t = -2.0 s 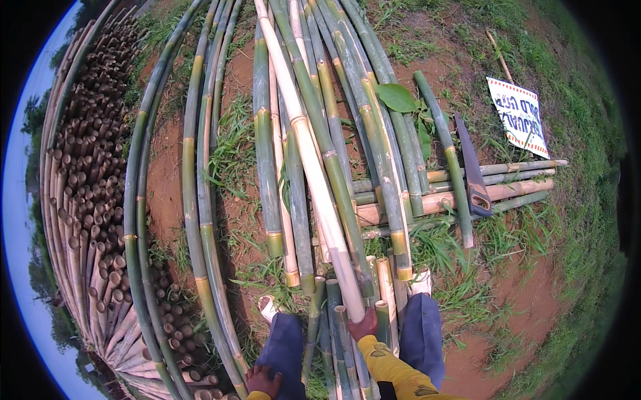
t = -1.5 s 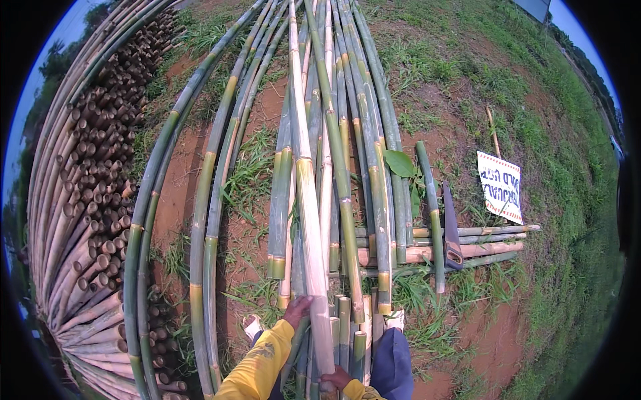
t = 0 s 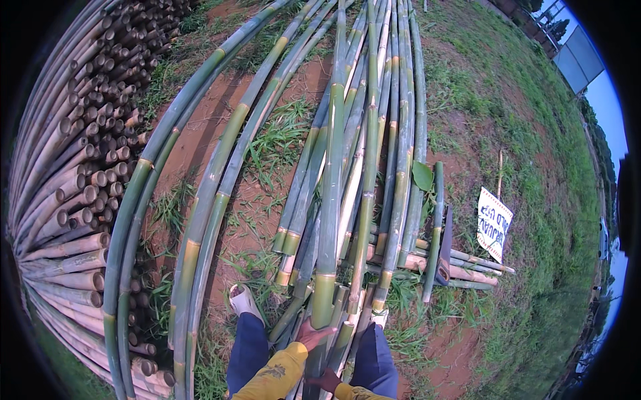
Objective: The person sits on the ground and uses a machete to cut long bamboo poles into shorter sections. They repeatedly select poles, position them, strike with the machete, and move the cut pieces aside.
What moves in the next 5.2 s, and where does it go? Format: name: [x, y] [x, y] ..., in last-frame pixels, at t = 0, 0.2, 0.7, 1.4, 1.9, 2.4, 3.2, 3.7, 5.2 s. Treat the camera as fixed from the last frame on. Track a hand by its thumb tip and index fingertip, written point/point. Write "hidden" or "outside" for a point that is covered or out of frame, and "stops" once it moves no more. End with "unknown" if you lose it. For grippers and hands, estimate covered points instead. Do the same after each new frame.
split bamboo pole, green outside and pale inside: [334, 170] [327, 176] [331, 174] [381, 170] [373, 188] [402, 227] [390, 246] [332, 195] [332, 195]
left hand: [335, 329]/[325, 317] [308, 360]/[303, 351] [245, 291]/[236, 289] [244, 286]/[240, 288] [343, 331]/[327, 319] [336, 229]/[331, 218] [293, 356]/[292, 349] [293, 354]/[293, 346] [216, 330]/[200, 322]
right hand: [305, 383]/[313, 370] [334, 351]/[332, 342] [316, 254]/[316, 251] [360, 224]/[363, 221] [415, 275]/[426, 260] [408, 330]/[412, 322] [362, 315]/[376, 315] [390, 212]/[399, 211] [396, 360]/[398, 348]

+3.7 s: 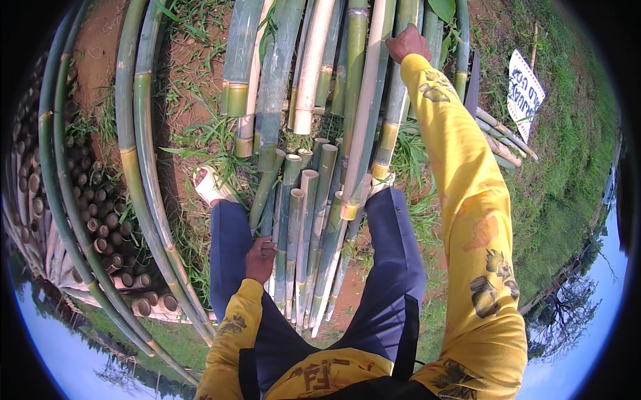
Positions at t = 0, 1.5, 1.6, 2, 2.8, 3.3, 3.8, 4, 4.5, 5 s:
long thick green bamboo pole: [126, 130] [126, 130] [130, 175] [149, 167] [225, 224] [208, 301] [138, 305] [139, 253] [144, 195] [211, 379]
left hand: [271, 249]/[271, 237] [187, 238]/[171, 233] [170, 216]/[147, 214] [170, 207]/[161, 201] [193, 261]/[180, 245] [229, 378]/[201, 380] [262, 381]/[243, 386] [258, 355]/[238, 356] [252, 316]/[228, 309] [313, 387]/[297, 387]
right hand: [388, 40]/[402, 41] [397, 269]/[401, 249] [387, 277]/[392, 259] [370, 278]/[374, 257] [128, 200]/[156, 187] [128, 199]/[143, 193] [135, 231]/[149, 220] [157, 218]/[169, 214] [164, 238]/[177, 221] [216, 272]/[225, 248]

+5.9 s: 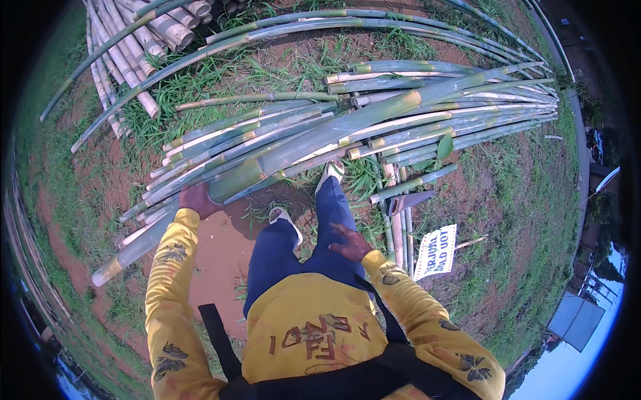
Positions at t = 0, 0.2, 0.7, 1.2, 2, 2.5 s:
long thick green bamboo pole: [330, 132] [328, 150] [310, 165] [306, 147] [313, 130] [298, 122]
short green bamboo section: [414, 184] [414, 184] [414, 184] [414, 184] [415, 195] [362, 179]
left hand: [219, 206]/[206, 188] [235, 217]/[220, 199] [235, 217]/[226, 206] [233, 198]/[225, 184] [227, 190]/[216, 173] [215, 188]/[200, 169]
right hand: [331, 248]/[333, 223] [306, 305]/[303, 286] [318, 339]/[314, 331] [349, 254]/[350, 246] [374, 227]/[384, 226] [354, 252]/[363, 246]

